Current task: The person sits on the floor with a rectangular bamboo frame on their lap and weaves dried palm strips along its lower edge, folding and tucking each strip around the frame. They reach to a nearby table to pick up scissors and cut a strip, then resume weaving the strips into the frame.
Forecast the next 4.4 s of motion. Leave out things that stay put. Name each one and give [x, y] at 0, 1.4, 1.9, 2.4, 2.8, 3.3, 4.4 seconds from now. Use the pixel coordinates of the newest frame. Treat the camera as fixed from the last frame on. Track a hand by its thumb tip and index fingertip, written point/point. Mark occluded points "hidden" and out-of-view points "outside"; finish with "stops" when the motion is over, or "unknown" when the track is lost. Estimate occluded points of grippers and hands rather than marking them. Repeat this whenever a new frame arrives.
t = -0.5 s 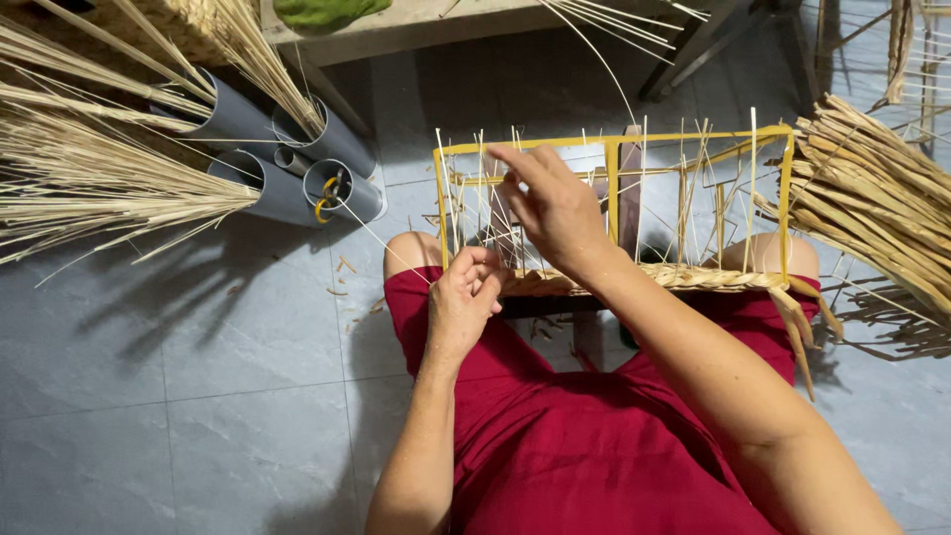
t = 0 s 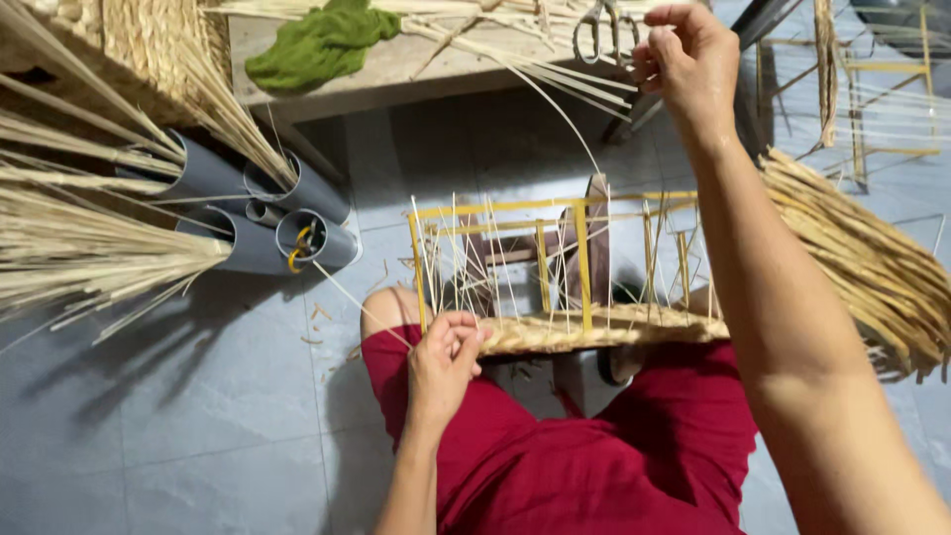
metal scissors: [605, 27] hidden [601, 395] [569, 383] [568, 383] [573, 389] [584, 388]
left hand: [479, 332]/[475, 323] [478, 330]/[475, 316] [482, 327]/[478, 312] [488, 309]/[483, 305] [491, 303]/[489, 298] [488, 302]/[488, 296] [481, 337]/[470, 322]
right hand: [650, 32]/[642, 22] [718, 96]/[717, 58] [611, 438]/[602, 382] [573, 417]/[579, 368] [572, 416]/[564, 378] [569, 415]/[562, 388] [588, 430]/[586, 381]

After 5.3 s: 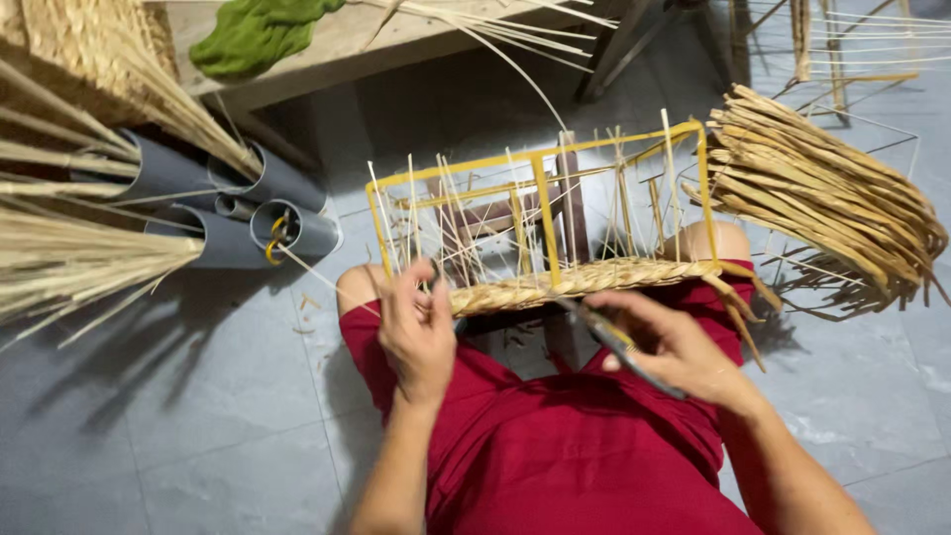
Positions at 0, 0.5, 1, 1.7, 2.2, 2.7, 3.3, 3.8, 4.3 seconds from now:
yellow rectangular basket frame with woven base: [547, 226] [549, 235] [539, 232] [536, 234] [543, 234] [545, 234] [527, 228] [581, 214] [617, 271]
metal scissors: [612, 339] [608, 20] outside hidden hidden outside stops
left hand: [442, 286]/[427, 270] [525, 315]/[535, 287] [527, 301]/[534, 282] [522, 314]/[526, 290] [680, 302]/[705, 288] [691, 263]/[700, 256] [705, 255]/[702, 240] [676, 182]/[666, 165] [487, 398]/[496, 374]
right hand: [609, 361]/[594, 307] [625, 68]/[637, 14] outside [728, 8]/[732, 2] [718, 315]/[727, 297] [770, 289]/[749, 269] [760, 251]/[759, 222] [768, 260]/[741, 230] [772, 339]/[759, 321]

